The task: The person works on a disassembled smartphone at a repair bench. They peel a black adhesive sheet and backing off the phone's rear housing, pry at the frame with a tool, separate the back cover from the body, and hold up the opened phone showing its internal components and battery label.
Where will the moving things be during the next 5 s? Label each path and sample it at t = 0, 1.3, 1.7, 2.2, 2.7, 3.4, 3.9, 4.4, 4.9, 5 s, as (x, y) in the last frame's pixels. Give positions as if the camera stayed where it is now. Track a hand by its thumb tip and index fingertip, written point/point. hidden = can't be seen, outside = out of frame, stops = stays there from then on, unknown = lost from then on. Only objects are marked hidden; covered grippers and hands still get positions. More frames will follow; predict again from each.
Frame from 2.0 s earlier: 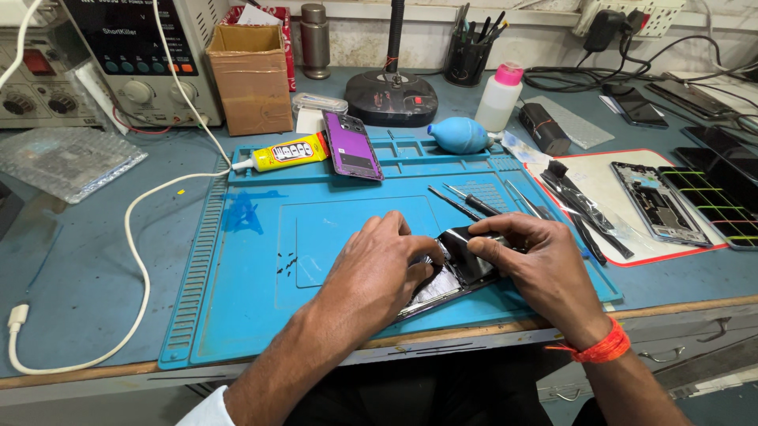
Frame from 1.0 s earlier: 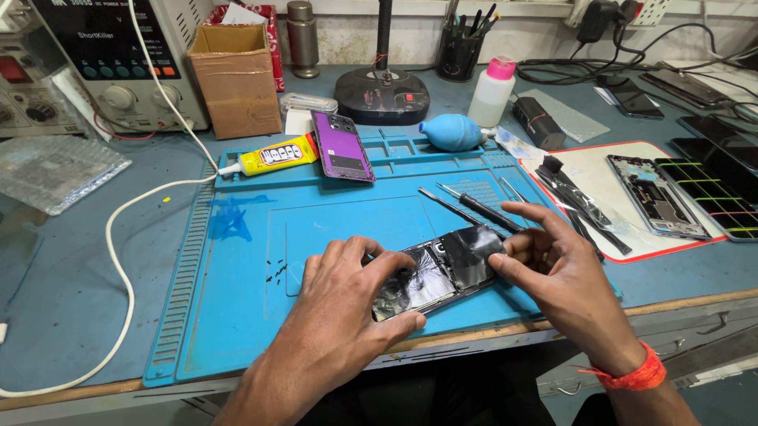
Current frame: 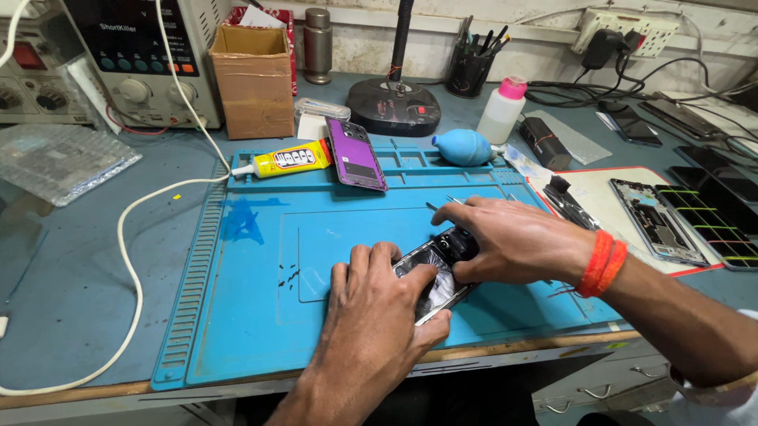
opened smartphone body: (424, 279) (445, 283) (443, 283) (440, 284) (440, 283) (427, 277) (418, 270) (411, 288) (407, 295) (406, 296)
black inner cover plate with adhesive sheet: (441, 256) (460, 270) (462, 271) (459, 274) (459, 275) (447, 263) (451, 246) (439, 280) (442, 289) (441, 289)
left hand: (448, 321)/(429, 283) (457, 319)/(433, 293) (453, 322)/(432, 287) (449, 320)/(430, 285) (450, 318)/(429, 285) (430, 326)/(420, 255) (431, 327)/(395, 248) (411, 338)/(394, 253) (404, 339)/(402, 274) (403, 340)/(402, 273)
right hand: (451, 274)/(434, 219) (439, 253)/(449, 229) (431, 259)/(448, 235) (427, 262)/(443, 237) (427, 260)/(450, 237) (504, 231)/(508, 194) (482, 282)/(491, 215) (552, 250)/(557, 228) (520, 258)/(531, 249) (518, 251)/(528, 230)

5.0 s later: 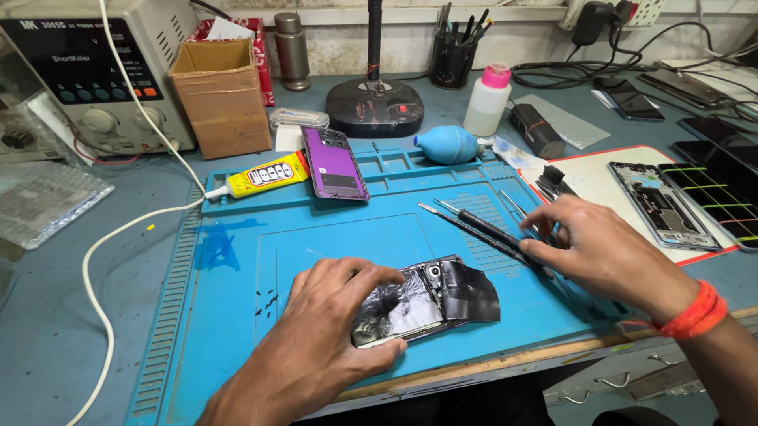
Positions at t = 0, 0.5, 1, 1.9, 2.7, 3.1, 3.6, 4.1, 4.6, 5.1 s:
opened smartphone body: (400, 305) (398, 299) (409, 296) (412, 296) (412, 295) (411, 295) (407, 294) stops
black inner cover plate with adhesive sheet: (436, 296) (461, 295) (445, 292) stops
black precision screwdriver: (488, 230) (488, 230) (487, 227) (481, 226) (464, 226) (456, 225) (460, 228) (458, 230) (454, 237) (452, 233)
left hand: (400, 353)/(395, 281) (479, 350)/(467, 226) (443, 348)/(430, 250) (446, 340)/(418, 244) (443, 338)/(415, 245) (439, 339)/(414, 247) (436, 338)/(411, 248) (436, 337)/(411, 244) stops
right hand: (517, 246)/(526, 222) (484, 281)/(473, 261) (515, 250)/(527, 237) (486, 215)/(498, 196) (457, 213)/(475, 200) (455, 236)/(447, 211) (463, 225)/(486, 205) (436, 233)/(464, 223) (457, 236)/(464, 231) (453, 239)/(446, 232)

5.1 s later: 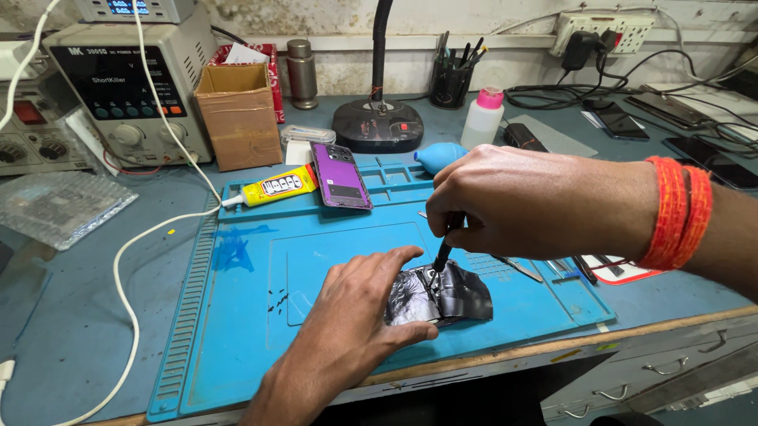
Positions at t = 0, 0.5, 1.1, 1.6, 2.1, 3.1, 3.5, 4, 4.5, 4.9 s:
opened smartphone body: (405, 298) (405, 299) (397, 307) (403, 302) (403, 307) (401, 316) (404, 314) stops
black inner cover plate with adhesive sheet: (438, 293) (438, 293) (420, 297) (430, 295) (418, 293) (404, 292) (407, 289) (407, 285) (414, 275) (424, 262)
black precision screwdriver: (449, 239) (443, 230) (453, 197) (457, 253) (485, 279) stops
left hand: (435, 336)/(415, 251) (433, 314)/(409, 262) (298, 292)/(295, 286) (416, 329)/(390, 274) (401, 273)/(384, 274) (398, 278)/(383, 282) (395, 269)/(379, 276) (393, 259)/(377, 271) (392, 238)/(392, 259) (384, 213)/(410, 235)
right hand: (450, 246)/(444, 240) (449, 236)/(438, 228) (478, 191)/(474, 177) (471, 265)/(476, 253) (440, 289)/(434, 253) (425, 299)/(421, 245) (426, 296)/(422, 250) (430, 291)/(422, 252) (435, 286)/(420, 249) (475, 316)/(425, 254)

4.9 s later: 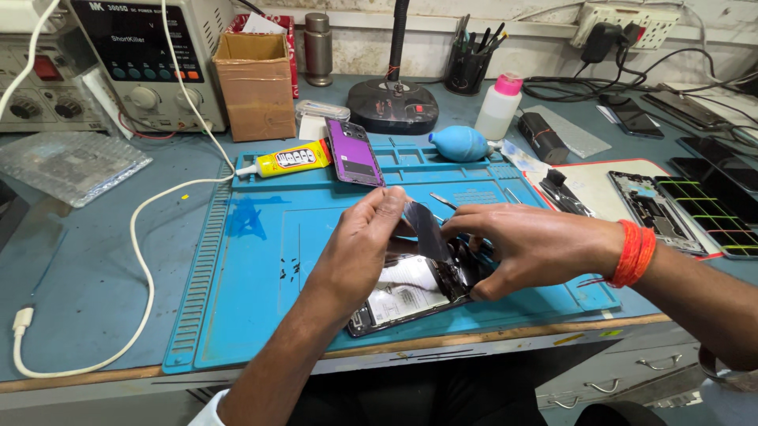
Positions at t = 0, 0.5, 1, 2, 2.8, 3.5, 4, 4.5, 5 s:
opened smartphone body: (412, 291) (421, 290) (427, 285) (428, 283) (415, 290) stops
black inner cover plate with adhesive sheet: (434, 243) (439, 258) (443, 256) (449, 236) (439, 218) (417, 187) (413, 172) (419, 171) (418, 165)
left hand: (397, 192)/(420, 216) (440, 325)/(403, 184) (423, 320)/(414, 187) (417, 324)/(424, 183) (412, 219)/(365, 142) (406, 190)/(411, 161) (391, 169)/(408, 144) (370, 161)/(404, 139) (399, 155)/(408, 148)
right hand: (480, 299)/(432, 236) (481, 297)/(438, 235) (486, 291)/(441, 233) (487, 256)/(450, 227) (481, 250)/(433, 177) (460, 198)/(448, 125) (430, 216)/(432, 201) (434, 223)/(435, 207) (472, 177)/(457, 167)

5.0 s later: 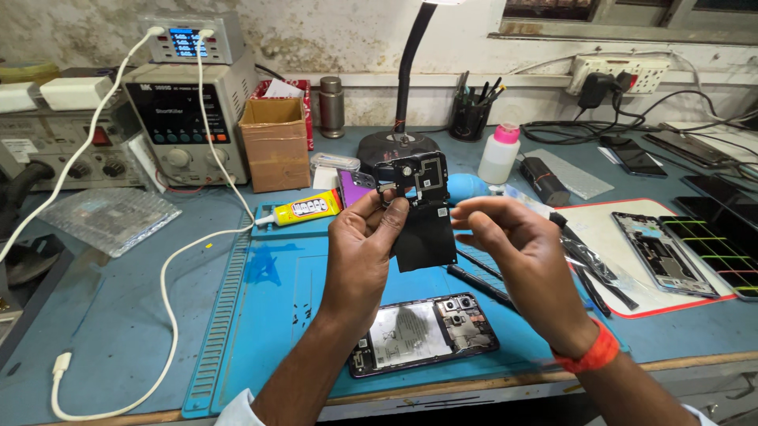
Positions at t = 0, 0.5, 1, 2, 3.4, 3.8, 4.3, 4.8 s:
black inner cover plate with adhesive sheet: (422, 213) (429, 221) (435, 227) (431, 240) (422, 246) (419, 239) (398, 249) (392, 242)
left hand: (404, 203)/(413, 195) (420, 210)/(425, 202) (439, 230)/(414, 179) (431, 237)/(387, 177) (399, 219)/(369, 176) (383, 237)/(381, 197) (361, 257)/(369, 244) (392, 204)/(394, 211)
right hand: (474, 223)/(460, 213) (454, 215)/(446, 225) (451, 223)/(447, 233) (449, 231)/(440, 247) (429, 281)/(419, 267) (459, 242)/(449, 240) (439, 249)/(423, 243) (414, 212)/(426, 197)

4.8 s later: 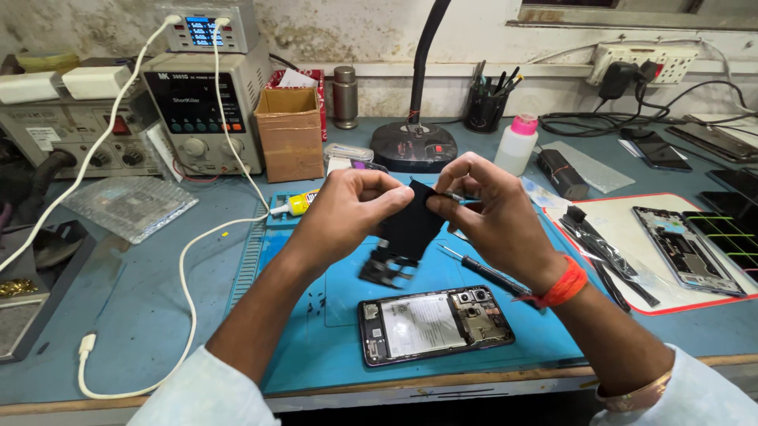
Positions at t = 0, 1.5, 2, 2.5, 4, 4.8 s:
black inner cover plate with adhesive sheet: (405, 234) (402, 223) (393, 220) (389, 217) (389, 225) (390, 218)
left hand: (405, 196)/(407, 203) (397, 184)/(407, 195) (395, 191)/(397, 185) (394, 194)/(390, 184) (388, 196)/(392, 190) (385, 187)/(381, 176)
right hand: (428, 204)/(440, 189) (422, 225)/(422, 205) (422, 230)/(416, 214) (418, 236)/(409, 213) (419, 227)/(415, 220) (424, 217)/(415, 197)

